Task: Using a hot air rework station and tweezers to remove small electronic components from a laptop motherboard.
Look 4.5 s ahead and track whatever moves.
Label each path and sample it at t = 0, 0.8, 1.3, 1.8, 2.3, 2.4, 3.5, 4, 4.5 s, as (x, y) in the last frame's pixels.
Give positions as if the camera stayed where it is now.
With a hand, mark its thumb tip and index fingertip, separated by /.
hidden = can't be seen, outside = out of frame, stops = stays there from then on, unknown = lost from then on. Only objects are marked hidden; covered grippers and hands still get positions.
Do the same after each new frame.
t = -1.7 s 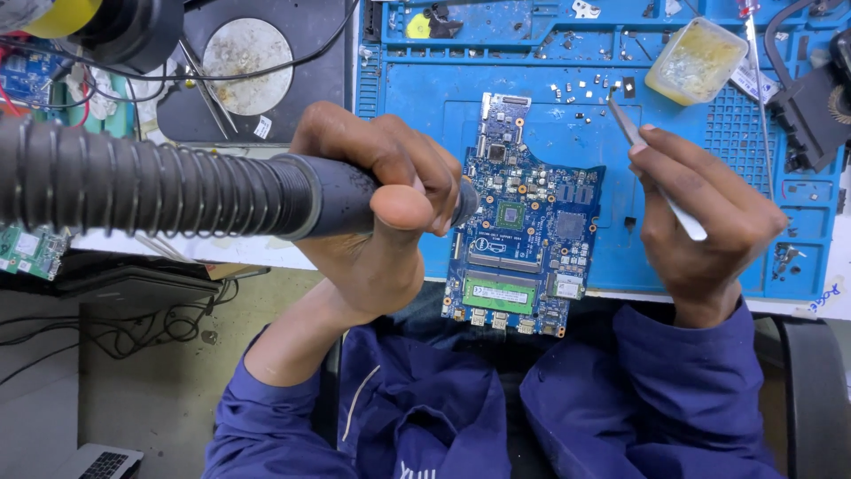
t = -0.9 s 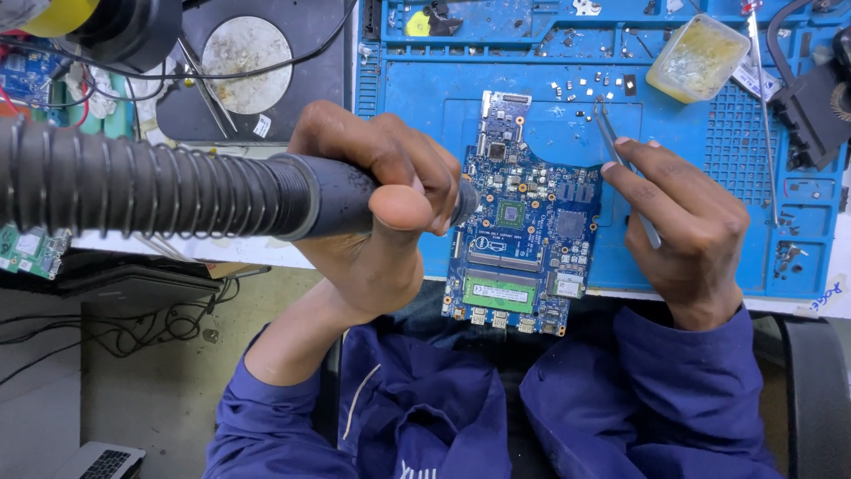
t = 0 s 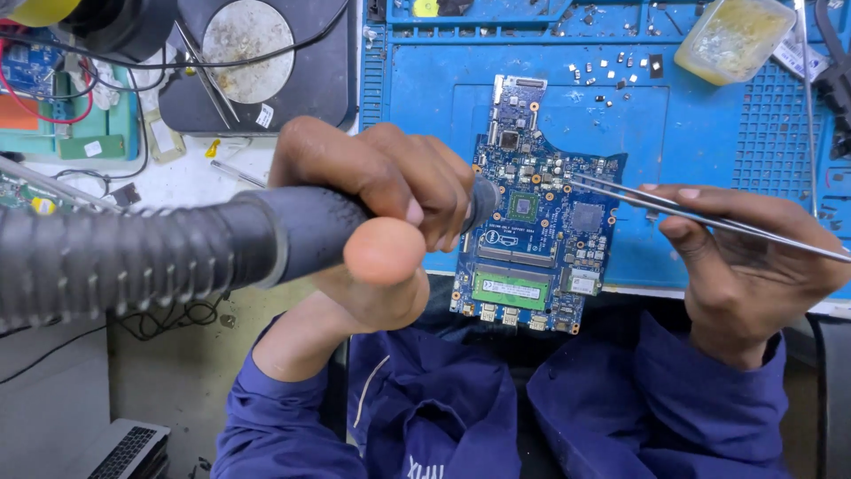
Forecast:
hot air gun with ribbed hose: (332, 232) (314, 190) (315, 186) (324, 185) (345, 176) (344, 171) (403, 172) (409, 169) (403, 171)
metal tweezers: (711, 221) (650, 207) (582, 207) (584, 207) (586, 205) (585, 204) (577, 209) stops
left hand: (393, 240)/(388, 206) (349, 242)/(355, 165) (380, 200)/(375, 204) (398, 190)/(374, 195) (395, 156)/(388, 166) (420, 177)/(396, 159) (422, 173)/(407, 159) (426, 171)/(412, 154) (420, 175)/(407, 156)
right hand: (658, 204)/(686, 195) (599, 205)/(614, 182) (543, 209)/(552, 187) (546, 204)/(552, 190) (547, 203)/(554, 189) (547, 203)/(556, 186) (550, 207)/(552, 189) stops

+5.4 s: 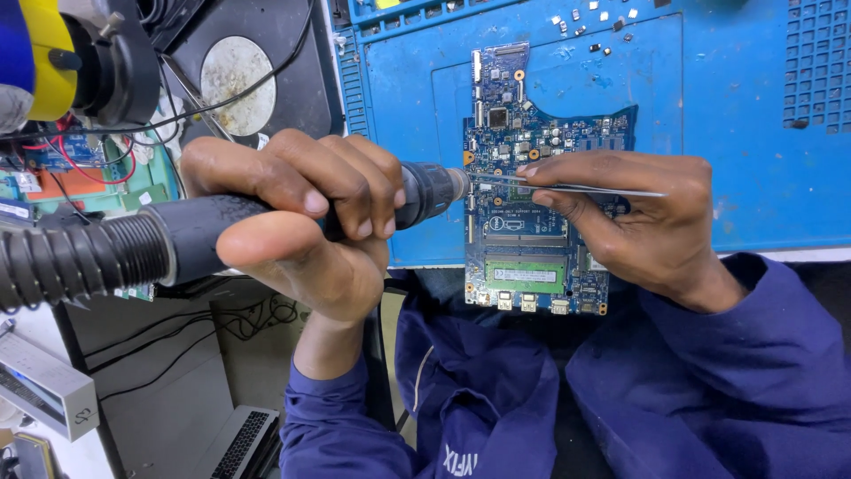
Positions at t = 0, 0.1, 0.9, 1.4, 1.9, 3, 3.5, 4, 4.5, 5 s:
hot air gun with ribbed hose: (263, 226) (264, 226) (265, 222) (265, 223) (263, 226) (260, 226) (250, 232) (234, 238) stops
metal tweezers: (568, 186) (568, 189) (567, 191) (568, 193) (569, 193) (569, 192) (601, 193) (749, 150) (706, 124) (699, 133)
tiny black chip component: hidden hidden hidden hidden hidden hidden (487, 172) (631, 53) (633, 27) (626, 45)
left hand: (255, 242)/(297, 199) (254, 241)/(297, 199) (250, 236)/(298, 193) (261, 234)/(299, 199) (259, 238)/(301, 201) (255, 242)/(293, 199) (241, 244)/(284, 206) (233, 252)/(268, 210) (238, 241)/(276, 208) (236, 250)/(278, 213)
right hand: (537, 191)/(534, 173) (537, 191)/(534, 176) (540, 191)/(534, 178) (539, 192)/(533, 183) (540, 193)/(534, 181) (539, 193)/(535, 178) (567, 190)/(568, 176) (730, 118)/(707, 137) (738, 110)/(677, 110) (712, 119)/(669, 123)

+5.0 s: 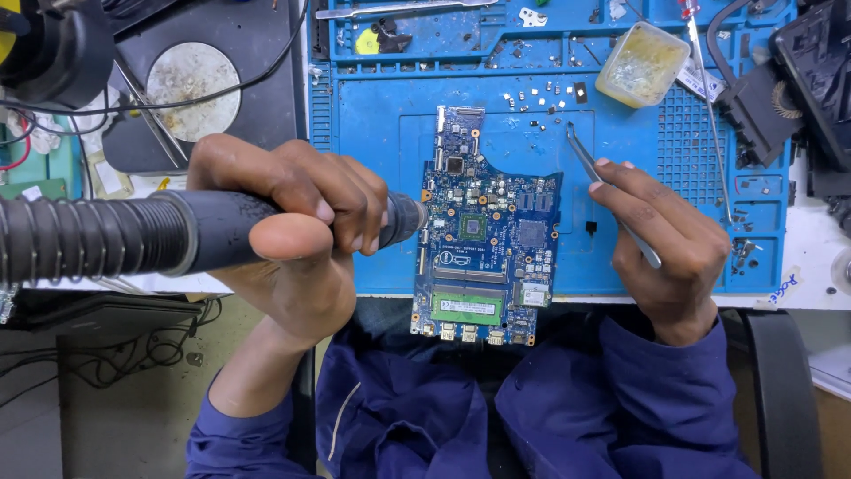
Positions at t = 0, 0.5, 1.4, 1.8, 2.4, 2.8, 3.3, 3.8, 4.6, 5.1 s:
hot air gun with ribbed hose: (270, 225) (267, 227) (238, 249) (244, 241) (240, 247) (248, 241) (275, 212) (317, 58) (331, 51) (326, 85)
metal tweezers: (613, 198) (632, 204) (635, 233) (645, 233) (640, 226) (638, 226) (652, 224) (642, 180) (589, 155) (640, 137)
left hand: (293, 231)/(302, 210) (285, 222)/(299, 212) (253, 277)/(272, 229) (256, 279)/(272, 218) (279, 265)/(274, 218) (293, 253)/(283, 216) (325, 225)/(314, 187) (373, 37)/(392, 90) (374, 49)/(397, 85) (365, 83)/(379, 71)
right hand: (621, 189)/(593, 187) (641, 205)/(625, 206) (616, 230)/(635, 221) (632, 228)/(652, 220) (637, 226)/(658, 215) (636, 224)/(655, 217) (631, 216)/(650, 210) (609, 176)/(624, 157) (554, 153)/(555, 145) unknown

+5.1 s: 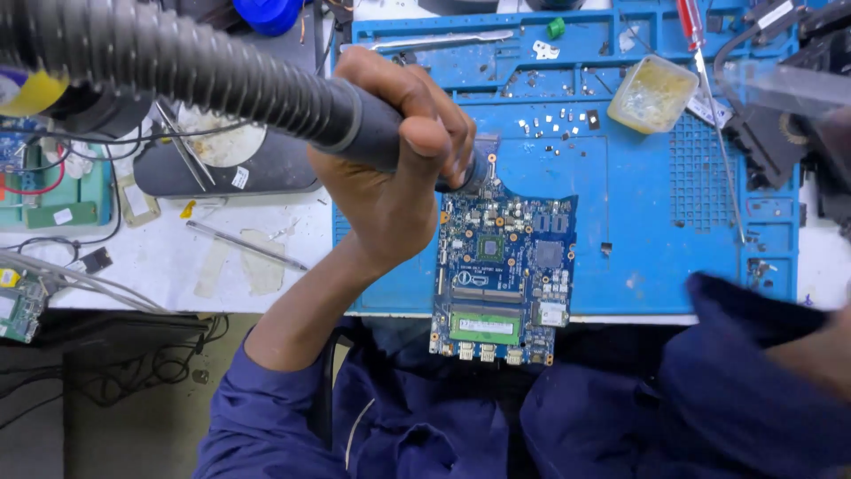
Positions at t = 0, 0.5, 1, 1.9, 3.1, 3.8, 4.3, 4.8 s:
hot air gun with ribbed hose: (383, 136) (354, 151) (333, 148) (299, 119) (324, 104) (336, 132) (339, 128) (369, 122)
metal tweezers: (658, 165) (720, 144) (596, 318) (625, 121) (580, 154) (568, 151) stops
blue laptop motherboard: (501, 259) (501, 259) (496, 255) (474, 243) stops
left hand: (425, 138)/(427, 119) (394, 169)/(400, 141) (367, 174)/(378, 146) (351, 139)/(348, 123) (376, 165)/(398, 119) (361, 132)/(390, 114) (362, 150)/(373, 121) (358, 149)/(382, 115)

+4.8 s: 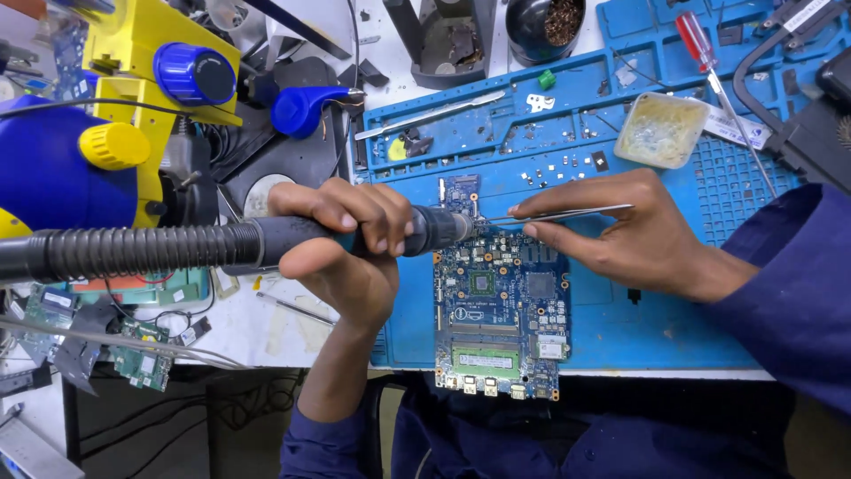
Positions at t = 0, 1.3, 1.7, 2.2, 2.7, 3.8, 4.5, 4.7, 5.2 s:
left hand: (297, 269)/(341, 222) (299, 260)/(343, 220) (299, 260)/(341, 219) (304, 260)/(343, 219) (305, 259)/(343, 218) stops

